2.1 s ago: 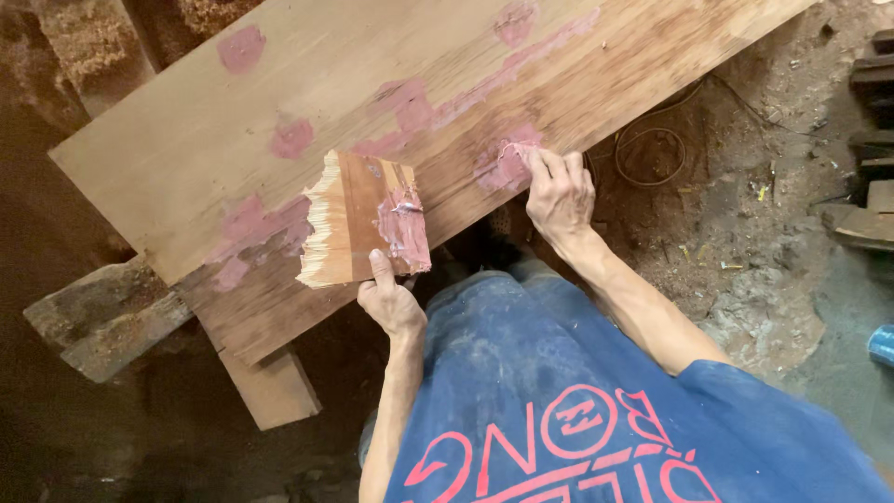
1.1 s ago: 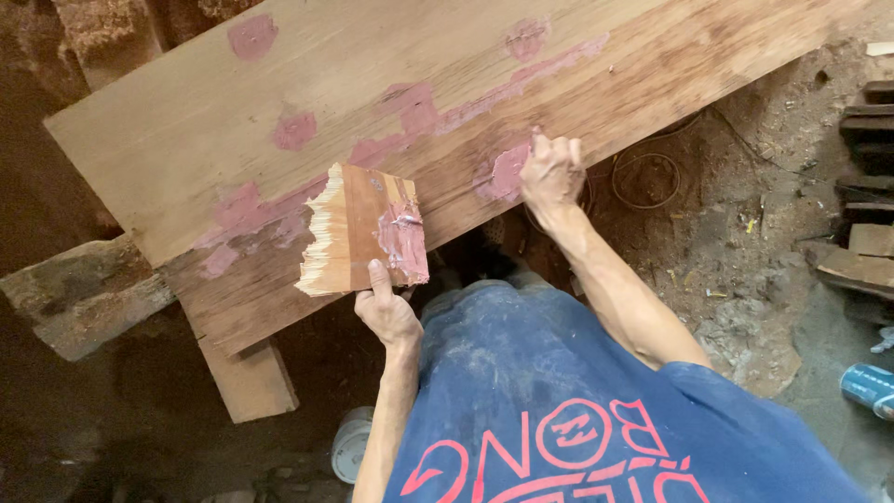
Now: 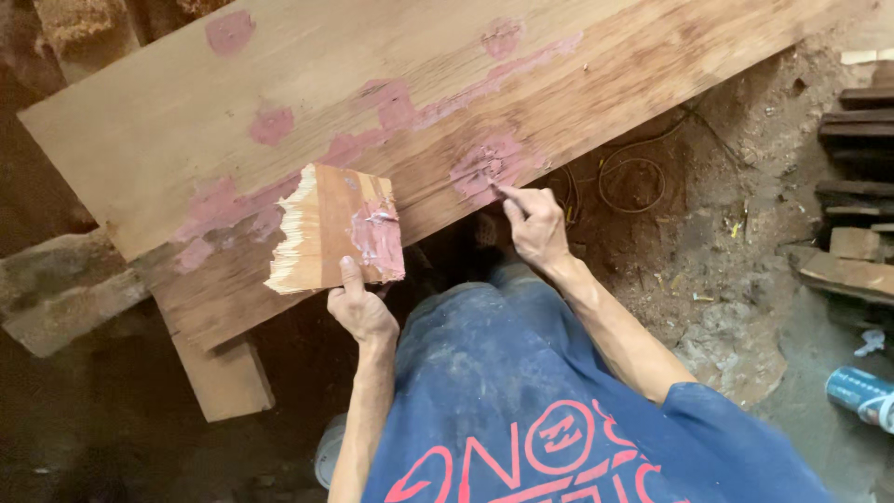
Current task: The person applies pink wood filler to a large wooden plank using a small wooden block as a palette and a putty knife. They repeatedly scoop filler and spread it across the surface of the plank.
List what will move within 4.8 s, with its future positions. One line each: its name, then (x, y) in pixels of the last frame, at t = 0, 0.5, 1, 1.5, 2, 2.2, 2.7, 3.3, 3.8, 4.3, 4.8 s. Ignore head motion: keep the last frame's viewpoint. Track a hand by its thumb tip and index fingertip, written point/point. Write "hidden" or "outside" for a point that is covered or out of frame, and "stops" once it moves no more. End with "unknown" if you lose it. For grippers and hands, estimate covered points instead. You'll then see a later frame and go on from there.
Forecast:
broken wooden palette with pink filler: (338, 229) (386, 238) (391, 247) (404, 234) (409, 195) (401, 203) (328, 210) (311, 233) (352, 232) (414, 236) (422, 236)
small pink-coated putty scraper: (501, 190) (506, 175) (494, 152) (543, 144) (468, 224) (478, 224) (562, 124) (474, 205) (473, 215) (614, 144) (636, 104)
left hand: (344, 260)/(362, 253) (401, 269)/(417, 261) (408, 276)/(417, 262) (415, 256)/(429, 248) (419, 223)/(431, 216) (409, 226)/(418, 221) (333, 242)/(344, 228) (310, 261)/(321, 250) (351, 256)/(361, 245) (417, 258)/(420, 251) (432, 260)/(432, 250)
right hand: (507, 200)/(500, 183) (525, 196)/(505, 175) (521, 148)/(497, 148) (574, 141)/(553, 138) (499, 229)/(473, 221) (509, 234)/(490, 219) (566, 134)/(568, 125) (480, 216)/(472, 211) (483, 229)/(476, 212) (617, 167)/(615, 145) (640, 117)/(636, 103)

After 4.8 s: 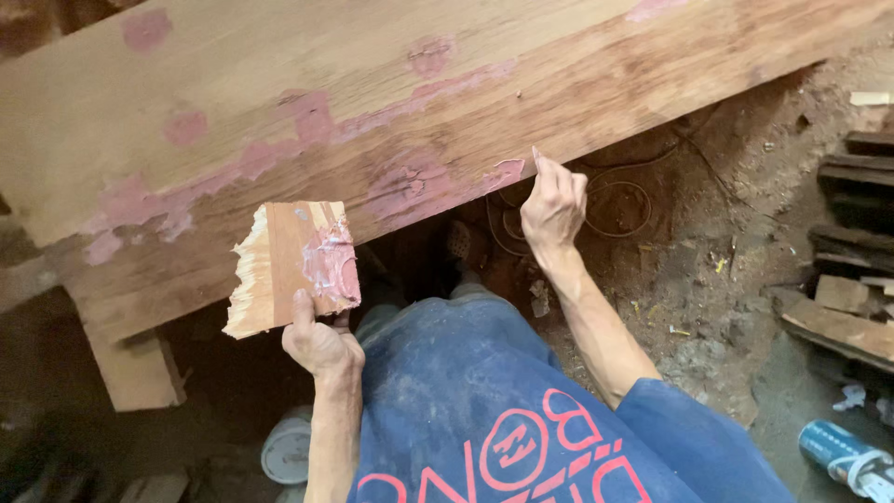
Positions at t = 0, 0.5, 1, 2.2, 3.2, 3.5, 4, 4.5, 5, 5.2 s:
broken wooden palette with pink filler: (293, 267) (234, 304) (113, 298) (41, 400) (45, 402) (55, 407) (58, 416) (66, 420) (55, 415) (56, 417)
small pink-coated putty scraper: (536, 156) (374, 226) (146, 350) (123, 235) (95, 320) (45, 289) (75, 297) (64, 293) (88, 273) (127, 278)
left hand: (298, 294)/(306, 282) (251, 331)/(271, 319) (133, 336)/(180, 328) (45, 422)/(82, 400) (50, 427)/(84, 403) (59, 432)/(90, 410) (64, 438)/(96, 418) (69, 441)/(101, 420) (63, 440)/(94, 417) (60, 439)/(93, 416)
right hand: (540, 170)/(538, 155) (389, 237)/(375, 223) (174, 355)/(142, 351) (140, 246)/(115, 232) (113, 319)/(80, 310) (72, 311)/(36, 294) (101, 305)/(68, 296) (99, 306)/(53, 298) (114, 267)/(88, 279) (153, 272)/(125, 284)

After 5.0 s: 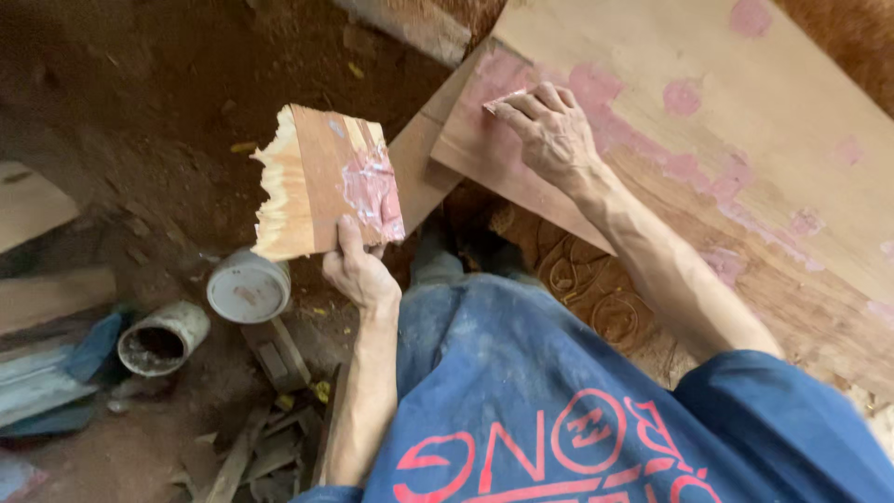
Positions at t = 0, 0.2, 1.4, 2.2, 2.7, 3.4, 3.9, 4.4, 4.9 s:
broken wooden palette with pink filler: (328, 182) (329, 185) (347, 173) (360, 159) (377, 156) (388, 156) (386, 156) (380, 173) (383, 166)
small pink-coated putty scraper: (501, 103) (524, 143) (516, 146) (503, 114) (542, 141) (576, 134) (582, 131) (566, 138) (572, 129)
left hand: (342, 224)/(345, 212) (342, 221)/(346, 210) (355, 204)/(359, 198) (368, 192)/(377, 191) (382, 188)/(390, 183) (388, 189)/(392, 181) (388, 194)/(396, 191) stops
right hand: (532, 128)/(500, 110) (558, 168)/(521, 148) (532, 173)/(521, 137) (502, 148)/(498, 104) (551, 175)/(546, 137) (553, 155)/(577, 130) (564, 158)/(580, 128) (551, 153)/(564, 127) (559, 158)/(566, 127)

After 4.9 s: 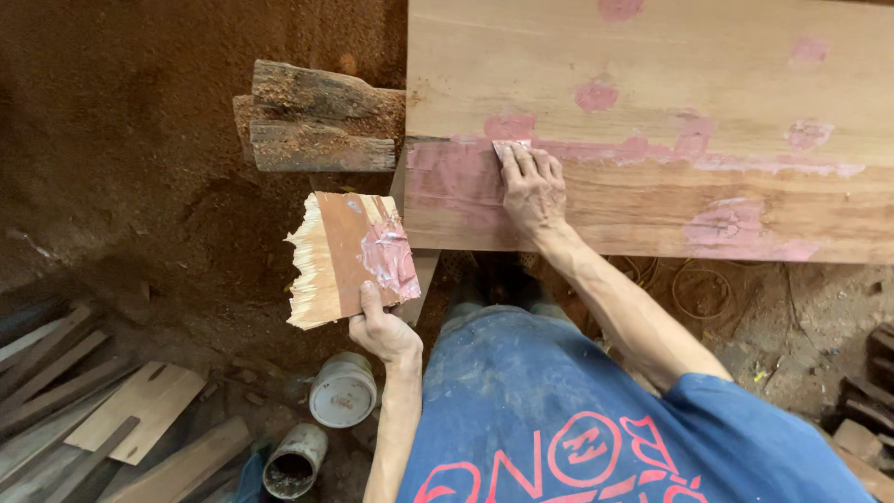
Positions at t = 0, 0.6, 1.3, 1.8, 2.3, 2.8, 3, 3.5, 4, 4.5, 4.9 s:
broken wooden palette with pink filler: (352, 257) (362, 234) (373, 245) (509, 230) (790, 209) (818, 225) (752, 198) (693, 192) (667, 177) (656, 175) (656, 176)
small pink-coated putty scraper: (510, 148) (565, 152) (460, 181) (650, 277) (850, 267) (827, 243) (807, 238) (743, 223) (748, 218) (738, 237) (734, 212)
left hand: (362, 285)/(374, 276) (372, 265)/(382, 259) (384, 268)/(395, 267) (509, 253)/(514, 260) (782, 253)/(763, 249) (812, 266)/(792, 264) (750, 239)/(732, 248) (695, 229)/(683, 243) (668, 212)/(658, 233) (656, 211)/(647, 225) (655, 210)/(646, 225)
right hand: (511, 178)/(503, 149) (567, 175)/(564, 153) (449, 200)/(457, 189) (659, 277)/(644, 267) (853, 280)/(857, 261) (835, 255)/(835, 238) (817, 249)/(811, 235) (734, 246)/(747, 224) (737, 245)/(752, 219) (728, 259)/(738, 233) (728, 224)/(729, 217)

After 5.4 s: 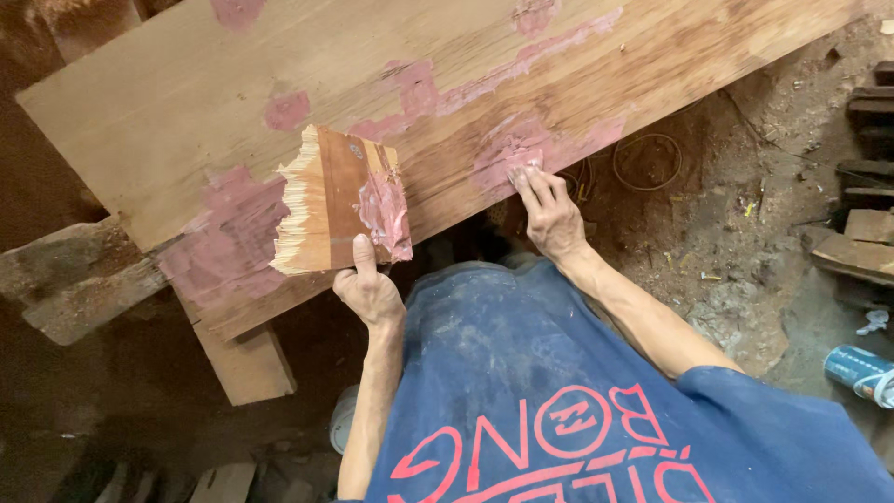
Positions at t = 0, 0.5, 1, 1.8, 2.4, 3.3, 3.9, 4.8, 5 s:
broken wooden palette with pink filler: (342, 201) (344, 207) (339, 214) (347, 215) (356, 217) (516, 161) (557, 80) (562, 56) (559, 55)
small pink-coated putty scraper: (522, 170) (513, 188) (528, 189) (518, 153) (511, 184) (692, 153) outside outside outside
left hand: (357, 239)/(380, 248) (360, 244)/(380, 253) (355, 246)/(376, 250) (361, 247)/(378, 248) (366, 246)/(381, 251) (524, 191)/(527, 191) (571, 108)/(571, 111) (579, 87)/(584, 94) (577, 79)/(580, 99)
right hand: (537, 203)/(519, 175) (517, 206)/(507, 180) (541, 208)/(523, 184) (527, 184)/(520, 156) (496, 213)/(499, 185) (707, 162)/(691, 152) (751, 8)/outside outside (738, 6)/(734, 1)

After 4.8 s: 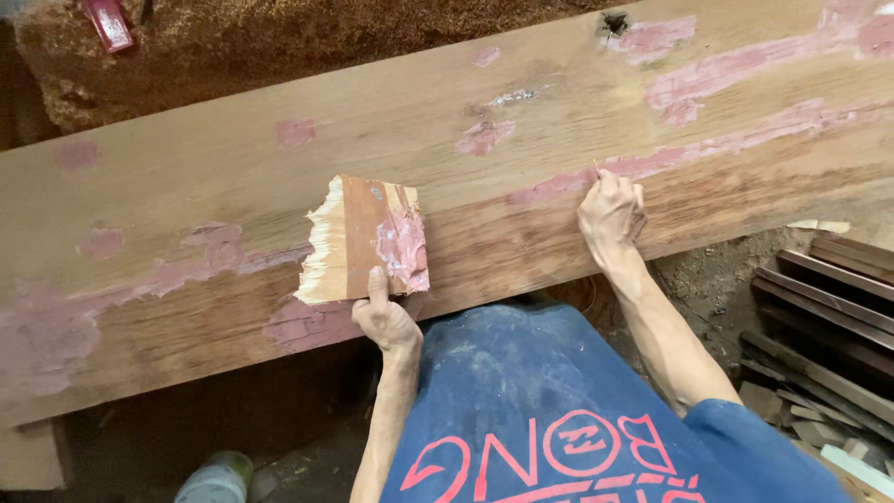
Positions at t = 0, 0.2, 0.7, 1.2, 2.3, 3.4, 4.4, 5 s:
broken wooden palette with pink filler: (365, 240) (370, 234) (327, 250) (321, 227) (367, 195) (698, 130) (679, 91) (722, 86)
small pink-coated putty scraper: (598, 169) (557, 190) (494, 148) (487, 162) (519, 195) (827, 111) (812, 116) (831, 110)
left hand: (374, 272)/(390, 273) (379, 261)/(395, 271) (338, 274)/(355, 271) (334, 257)/(353, 256) (364, 199)/(375, 198) (707, 157)/(694, 155) (684, 123)/(673, 124) (727, 111)/(712, 113)
right hand: (595, 182)/(588, 183) (559, 201)/(560, 194) (506, 174)/(493, 148) (496, 168)/(486, 151) (525, 200)/(520, 191) (830, 119)/(823, 117) (822, 122)/(808, 114) (840, 117)/(830, 108)

